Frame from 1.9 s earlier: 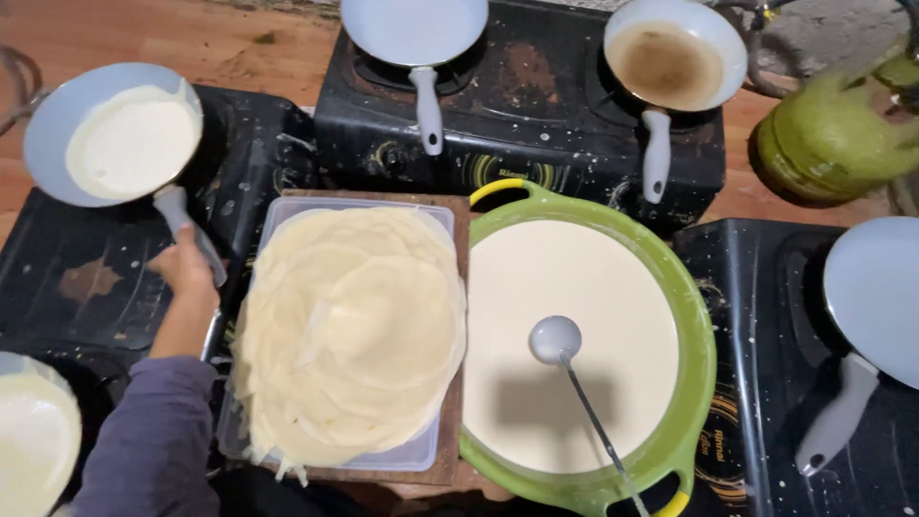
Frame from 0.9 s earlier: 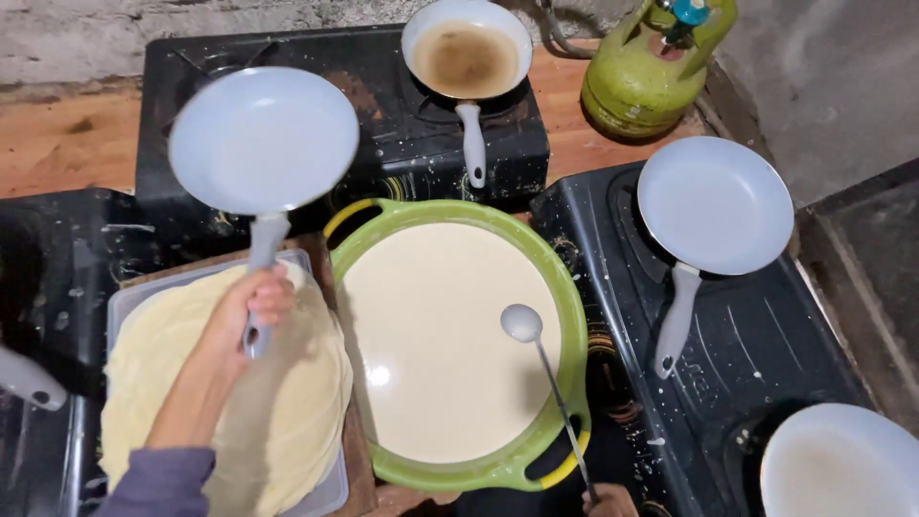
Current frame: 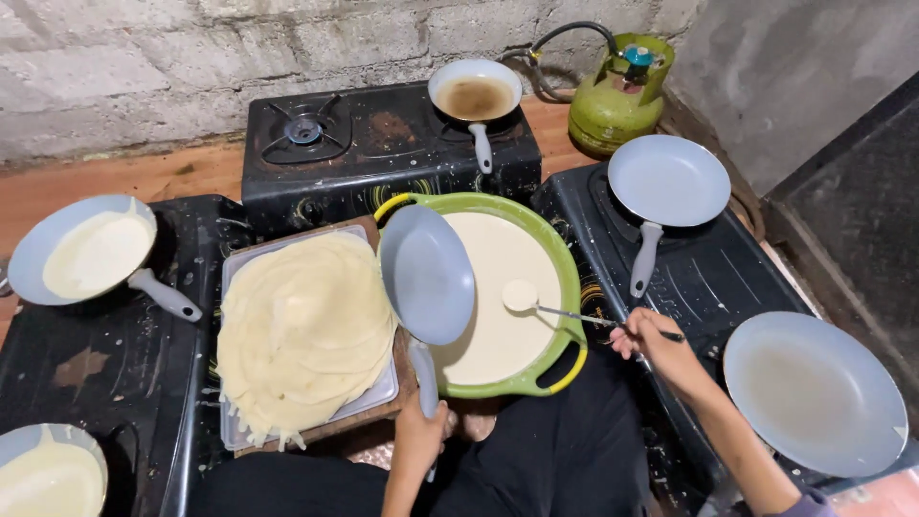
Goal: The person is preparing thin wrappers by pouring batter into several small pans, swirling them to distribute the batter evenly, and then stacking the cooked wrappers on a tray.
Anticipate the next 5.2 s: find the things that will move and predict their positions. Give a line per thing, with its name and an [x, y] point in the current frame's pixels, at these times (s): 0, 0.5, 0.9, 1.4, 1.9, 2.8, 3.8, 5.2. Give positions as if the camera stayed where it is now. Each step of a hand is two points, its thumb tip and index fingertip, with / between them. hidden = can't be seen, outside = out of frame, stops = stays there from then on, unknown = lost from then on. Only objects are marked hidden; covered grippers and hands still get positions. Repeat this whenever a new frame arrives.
pale blue frying pan with grey handle: [428, 274] [469, 309] [466, 297] [455, 273] [449, 259] [432, 285] [448, 278] [280, 106]
long-handled metal ladle: [586, 317] [553, 315] [549, 318] [533, 305] [502, 329] [530, 378] [561, 339] hidden
left hand: [441, 406]/[441, 405] [477, 439]/[477, 438] [481, 442]/[478, 442] [480, 442]/[475, 441] [471, 433]/[466, 434] [453, 430]/[454, 434] [455, 430]/[451, 434] [337, 135]/[333, 145]
right hand: [637, 321]/[630, 334] [602, 350]/[600, 367] [593, 410]/[587, 409] [585, 420]/[591, 428] [583, 462]/[586, 477] [617, 480]/[584, 477] [642, 452]/[641, 485] unknown

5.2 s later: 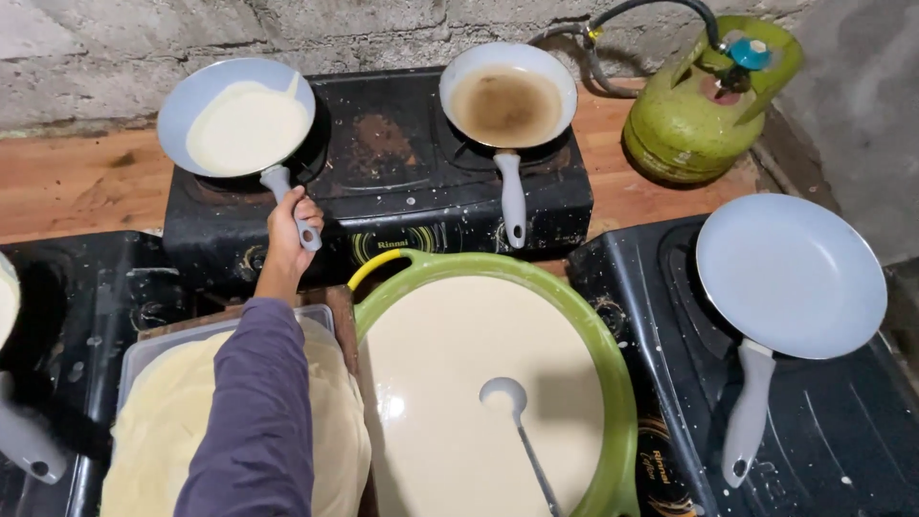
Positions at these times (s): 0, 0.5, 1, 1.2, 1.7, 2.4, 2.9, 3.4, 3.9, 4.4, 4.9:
brown-stained frying pan with grey handle: [508, 96] [508, 96] [508, 130] [490, 233] [400, 433] [391, 450] [400, 455] [464, 481] [494, 482] [524, 469] [505, 447]
long-handled metal ladle: hidden hidden [545, 479] outside outside outside outside outside outside outside outside
left hand: [301, 185]/[295, 200] [444, 204]/[460, 228] [496, 266]/[490, 266] [459, 450]/[459, 447] outside outside outside outside outside outside outside

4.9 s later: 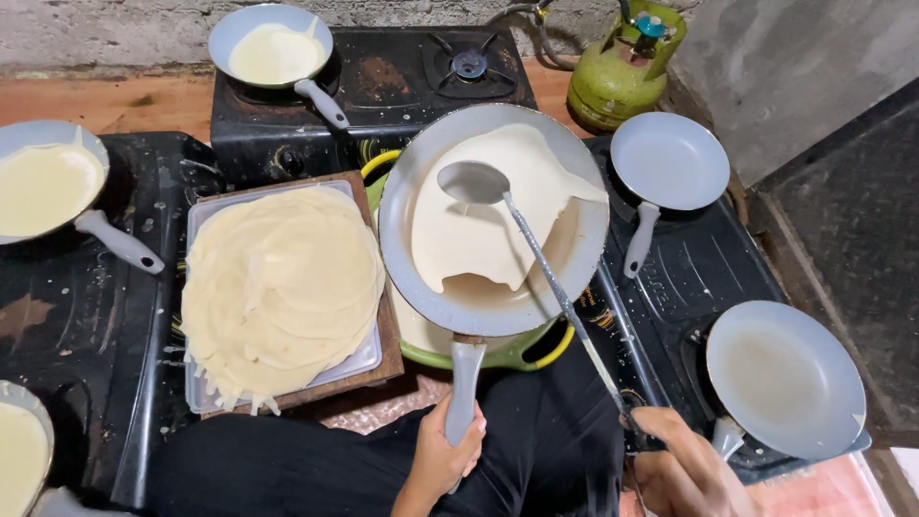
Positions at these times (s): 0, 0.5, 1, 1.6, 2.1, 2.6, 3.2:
brown-stained frying pan with grey handle: [494, 220] [437, 225] [412, 255] [417, 272] [441, 262] [474, 226] [448, 224]
long-handled metal ladle: [566, 306] [519, 331] [529, 350] [549, 340] [580, 312] [608, 273] [584, 285]
left hand: [483, 426]/[481, 418] [437, 403]/[436, 394] [406, 412]/[405, 407] [406, 412]/[409, 408] [421, 421]/[416, 422] [456, 428]/[449, 426] [441, 367]/[439, 365]
right hand: [642, 467]/[630, 470] [617, 473]/[611, 478] [609, 466]/[602, 455] [615, 463]/[615, 455] [638, 435]/[625, 417] [630, 443]/[642, 437] [646, 403]/[628, 418]

